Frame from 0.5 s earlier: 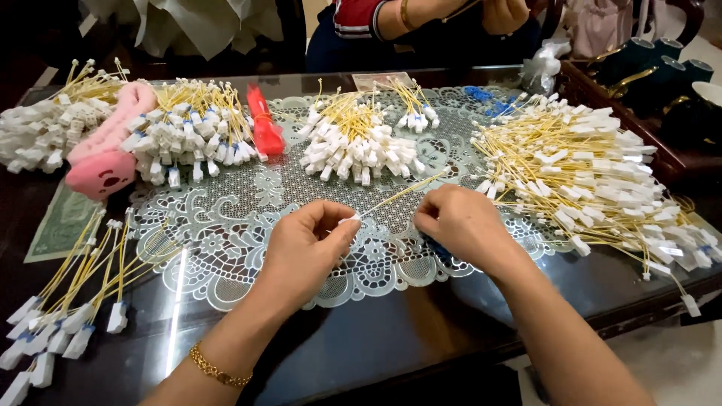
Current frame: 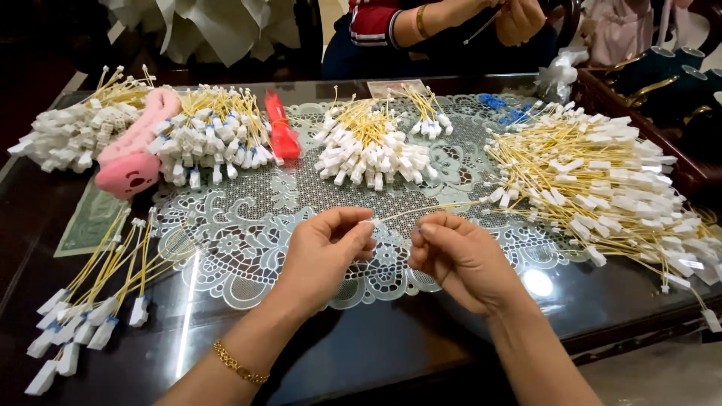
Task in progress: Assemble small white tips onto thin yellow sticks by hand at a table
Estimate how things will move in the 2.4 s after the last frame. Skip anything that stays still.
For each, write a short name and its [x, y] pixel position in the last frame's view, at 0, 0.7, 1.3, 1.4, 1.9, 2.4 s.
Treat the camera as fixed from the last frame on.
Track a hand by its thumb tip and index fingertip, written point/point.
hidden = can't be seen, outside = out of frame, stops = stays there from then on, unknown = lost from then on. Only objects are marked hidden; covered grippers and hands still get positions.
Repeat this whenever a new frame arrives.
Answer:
yellow stick with white tip: [426, 209] [434, 218] [429, 219] [429, 217] [418, 203] [411, 204]
small blue clip: [419, 228] [413, 230] [401, 229] [398, 229] [394, 225] [389, 228]
left hand: [371, 228]/[373, 217] [375, 229]/[379, 218] [385, 247]/[386, 227] [385, 247]/[386, 227] stops
right hand: [425, 230]/[421, 225] [419, 240]/[413, 221] [404, 236]/[402, 228] [403, 235]/[400, 227] [401, 233]/[394, 223] [397, 238]/[388, 230]

